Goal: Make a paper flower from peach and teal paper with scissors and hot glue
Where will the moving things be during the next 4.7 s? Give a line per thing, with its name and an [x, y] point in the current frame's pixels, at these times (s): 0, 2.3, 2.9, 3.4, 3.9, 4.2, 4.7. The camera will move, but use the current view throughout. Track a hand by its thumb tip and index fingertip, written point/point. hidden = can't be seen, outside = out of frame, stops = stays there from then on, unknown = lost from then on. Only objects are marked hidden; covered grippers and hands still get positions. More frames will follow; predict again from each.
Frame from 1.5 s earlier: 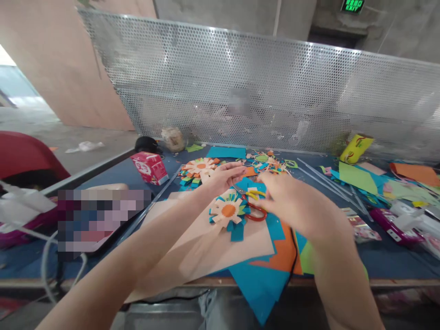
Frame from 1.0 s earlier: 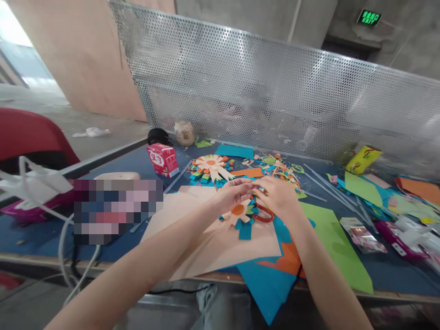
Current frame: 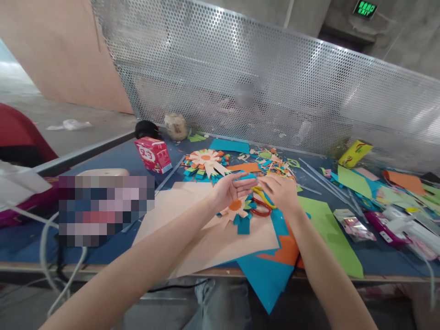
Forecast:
peach and teal paper flower: [235, 205] [235, 205] [235, 205] [235, 194] [244, 188] [244, 177] [246, 171]
left hand: [242, 175]/[248, 173] [232, 182]/[231, 180] [230, 196]/[232, 192] [235, 175]/[234, 168] [237, 170]/[233, 163] [239, 177]/[233, 168] [243, 178]/[233, 167]

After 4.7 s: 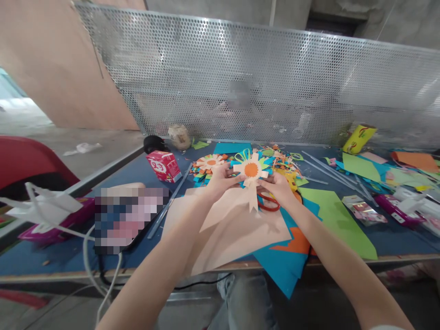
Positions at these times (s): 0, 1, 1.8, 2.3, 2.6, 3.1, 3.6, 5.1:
peach and teal paper flower: [251, 170] [202, 141] [239, 186] stops
red and yellow scissors: [268, 199] [268, 199] [268, 199] [268, 199] [268, 199] [268, 199] [266, 197] [235, 296]
large notched peach paper sheet: [227, 229] [227, 229] [227, 229] [222, 226] [226, 223] [225, 219] [226, 221] [219, 220]
left hand: [248, 177]/[238, 168] [203, 151]/[182, 145] [227, 184]/[220, 168] unknown
right hand: [255, 181]/[259, 176] [271, 242]/[268, 250] [271, 173]/[269, 173] [244, 214]/[233, 201] [247, 207]/[241, 191] [273, 175]/[271, 176] [265, 198]/[264, 190] [229, 234]/[211, 316]

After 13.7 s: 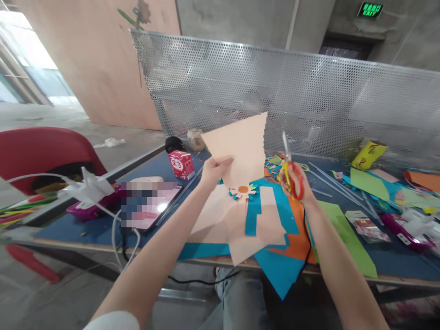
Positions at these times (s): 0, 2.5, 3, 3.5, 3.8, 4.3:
red and yellow scissors: [291, 174] [275, 193] stops
rectangular peach paper piece: [239, 149] [228, 157] [230, 157] [232, 158] [234, 160] [235, 160]
left hand: [233, 159]/[230, 156] [226, 165]/[225, 164] [227, 166]/[225, 164] [228, 166]/[226, 164] [229, 167]/[228, 165] [232, 169]/[229, 166]
right hand: [286, 166]/[285, 171] [263, 190]/[271, 189] unknown

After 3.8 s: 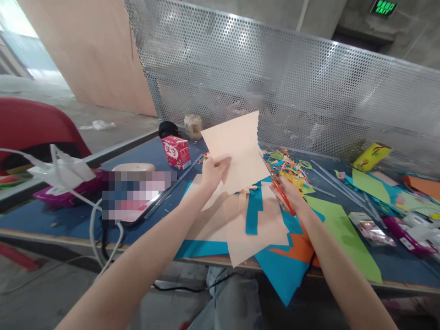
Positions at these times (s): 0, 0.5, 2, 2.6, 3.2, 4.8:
rectangular peach paper piece: [236, 151] [238, 151] [244, 155] [243, 156] [245, 160] [258, 172]
left hand: [232, 158]/[229, 156] [234, 160]/[231, 158] [242, 164]/[239, 160] [235, 159]/[236, 161] [235, 161]/[235, 166] [246, 171]/[242, 180]
right hand: [268, 184]/[273, 186] [267, 186]/[274, 185] [271, 184]/[278, 183] [270, 183]/[279, 184] [269, 183]/[277, 186] [279, 178]/[281, 184]

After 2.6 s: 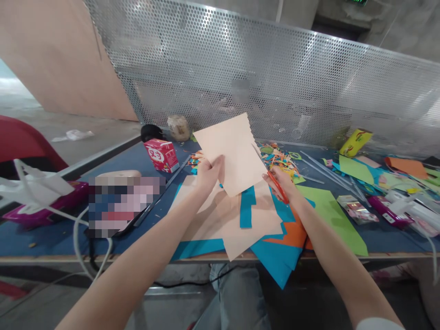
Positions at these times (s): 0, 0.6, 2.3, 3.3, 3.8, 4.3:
red and yellow scissors: [274, 182] [271, 183] [276, 178] [285, 168] [253, 184] [275, 151]
rectangular peach paper piece: [232, 152] [234, 156] [248, 167] [215, 143] [210, 140] [205, 138]
left hand: [223, 156]/[225, 158] [223, 158]/[225, 163] [236, 167]/[232, 176] [210, 150]/[210, 166] unknown
right hand: [261, 176]/[270, 177] [259, 176]/[268, 178] [268, 170]/[271, 176] [273, 164]/[285, 165] [253, 183]/[258, 178] [272, 153]/[280, 149]

